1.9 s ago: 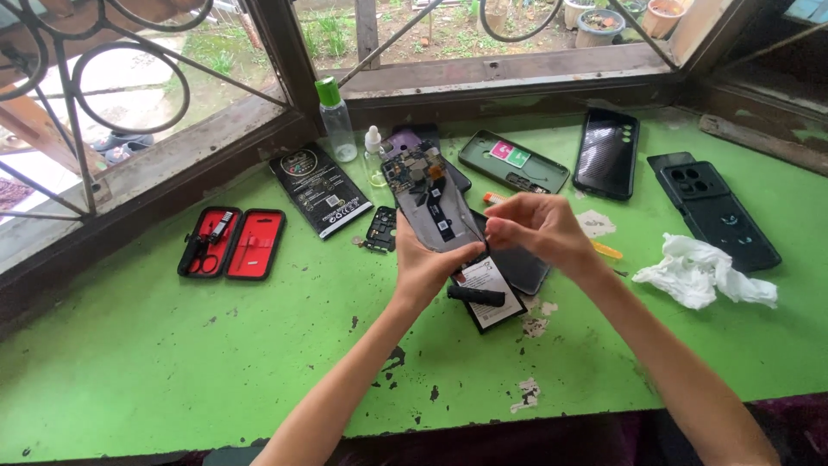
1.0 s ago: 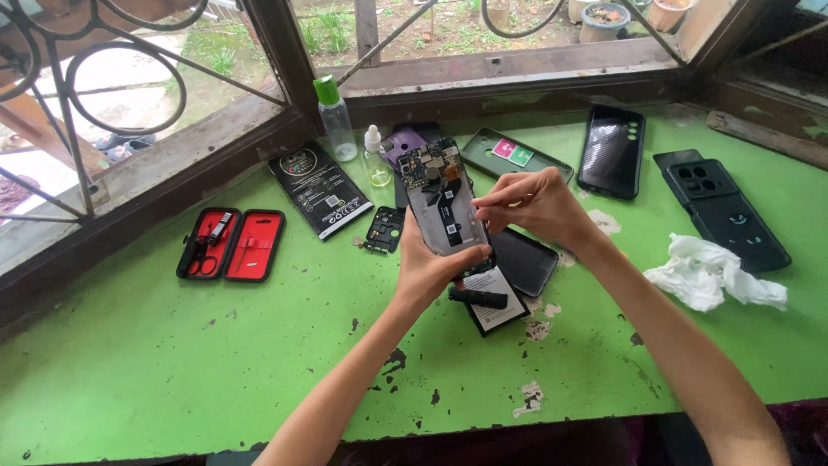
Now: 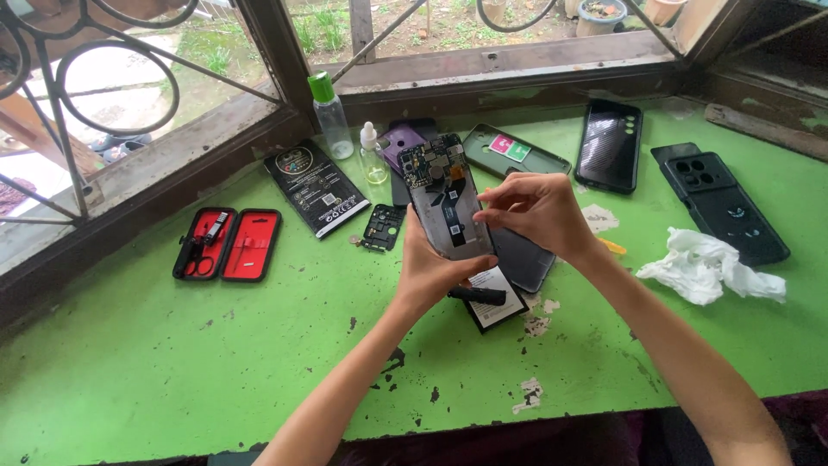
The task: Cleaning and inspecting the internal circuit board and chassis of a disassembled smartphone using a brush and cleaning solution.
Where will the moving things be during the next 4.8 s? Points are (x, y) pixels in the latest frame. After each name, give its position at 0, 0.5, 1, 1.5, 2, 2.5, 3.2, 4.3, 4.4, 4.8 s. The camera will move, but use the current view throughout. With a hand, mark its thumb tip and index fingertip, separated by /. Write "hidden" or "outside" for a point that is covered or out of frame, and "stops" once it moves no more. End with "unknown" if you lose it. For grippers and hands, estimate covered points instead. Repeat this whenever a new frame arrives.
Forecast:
disassembled smartphone chassis: (446, 199) (440, 199) stops
left hand: (498, 257)/(444, 214) (491, 251)/(437, 211) (490, 247)/(438, 209) (482, 241)/(432, 203) stops
right hand: (477, 216)/(479, 198) (493, 241)/(477, 197) (486, 248)/(476, 197) (473, 238)/(474, 207) (479, 234)/(476, 205) (470, 213)/(471, 196) (485, 232)/(484, 220) (478, 226)/(482, 212) stops

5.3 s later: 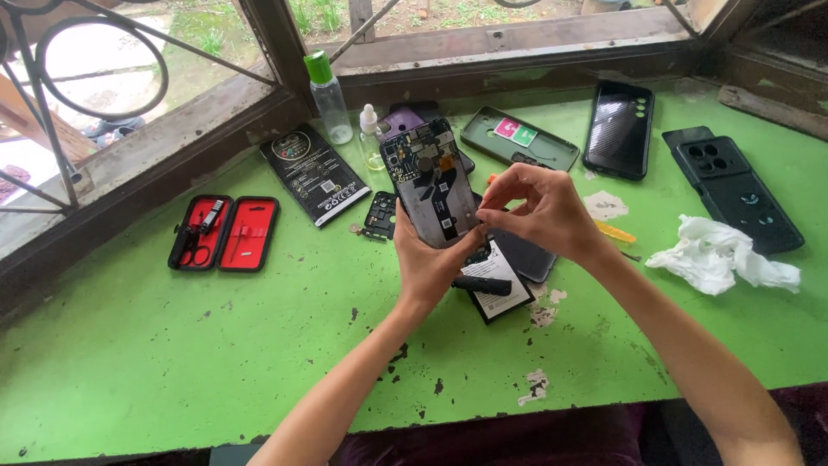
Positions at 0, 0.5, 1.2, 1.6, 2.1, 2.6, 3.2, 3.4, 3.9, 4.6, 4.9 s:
disassembled smartphone chassis: (435, 186) (428, 185) (390, 178) (390, 179) (391, 179) (391, 177) (392, 178) (393, 178) (394, 179) (395, 177) (410, 178)
left hand: (481, 222)/(437, 191) (479, 221)/(426, 192) (441, 203)/(392, 178) (438, 208)/(385, 178) (451, 216)/(373, 175) (449, 213)/(372, 174) (451, 211)/(377, 172) (450, 211)/(378, 173) (452, 210)/(382, 174) (456, 208)/(393, 175) (469, 211)/(411, 177)
right hand: (481, 217)/(484, 198) (481, 223)/(483, 191) (464, 234)/(468, 219) (459, 229)/(461, 217) (468, 224)/(472, 212) (474, 229)/(476, 218) (471, 226)/(473, 215) (472, 225)/(474, 215) (470, 225)/(474, 216) (464, 227)/(465, 215) (471, 222)/(471, 211)

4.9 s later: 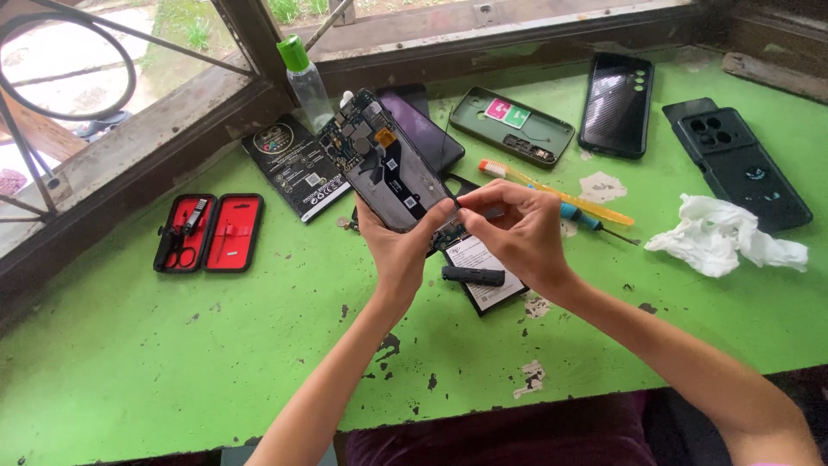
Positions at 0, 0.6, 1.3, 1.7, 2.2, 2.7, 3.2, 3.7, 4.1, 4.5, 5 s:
disassembled smartphone chassis: (391, 170) (387, 178) (387, 183) (382, 183) (385, 178) (384, 175) (379, 167) (415, 174) (420, 177) stops
left hand: (454, 202)/(393, 169) (448, 199)/(397, 182) (426, 194)/(397, 192) (429, 189)/(397, 186) (425, 188)/(397, 179) (445, 200)/(395, 178) (447, 200)/(383, 171) (476, 219)/(416, 174) stops
right hand: (458, 213)/(457, 202) (451, 219)/(451, 206) (443, 226)/(445, 210) (442, 230)/(442, 213) (446, 222)/(448, 206) (448, 221)/(450, 205) (457, 222)/(453, 206) (471, 208)/(472, 191) (471, 209)/(475, 195) stops

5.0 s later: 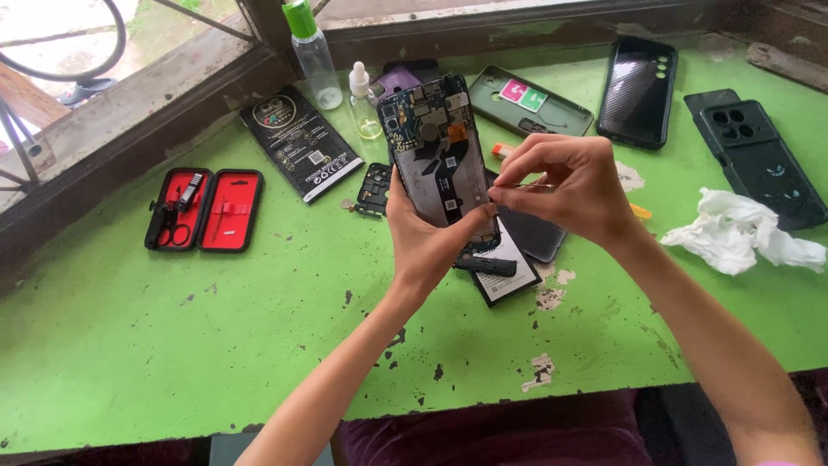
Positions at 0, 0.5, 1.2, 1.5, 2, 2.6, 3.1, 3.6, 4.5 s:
disassembled smartphone chassis: (437, 160) (437, 162) (438, 162) (438, 162) (442, 163) (445, 168) (446, 168) (453, 172) (468, 179)
left hand: (495, 204)/(439, 155) (495, 207)/(441, 158) (495, 206)/(443, 156) (493, 204)/(443, 157) (491, 202)/(449, 163) (495, 205)/(453, 167) (497, 204)/(454, 167) (497, 202)/(459, 175) (503, 216)/(468, 181)
right hand: (491, 195)/(499, 182) (495, 189)/(499, 179) (488, 190)/(497, 178) (489, 187)/(497, 176) (493, 180)/(497, 173) (493, 178)/(493, 168) (490, 180)/(494, 168) (489, 181)/(497, 174) (500, 163)/(511, 151)

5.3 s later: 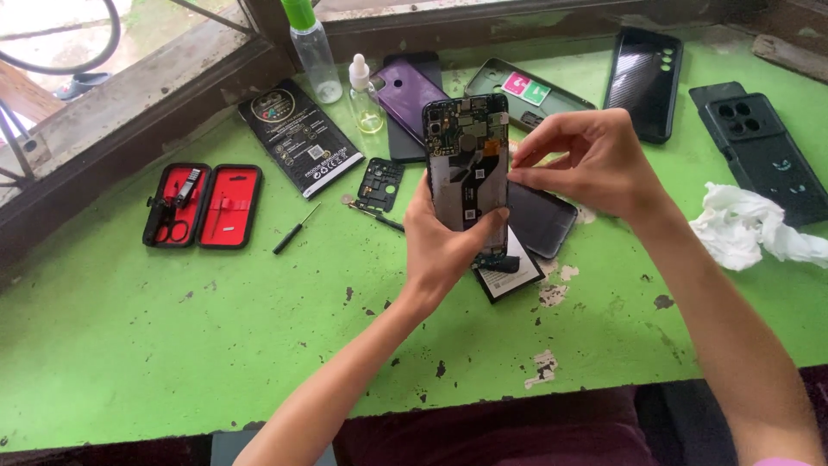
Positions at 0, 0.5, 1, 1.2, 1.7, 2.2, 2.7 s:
left hand: (505, 213)/(470, 171) (505, 211)/(469, 169) (502, 210)/(469, 166) (502, 210)/(468, 166) (498, 195)/(466, 171) stops

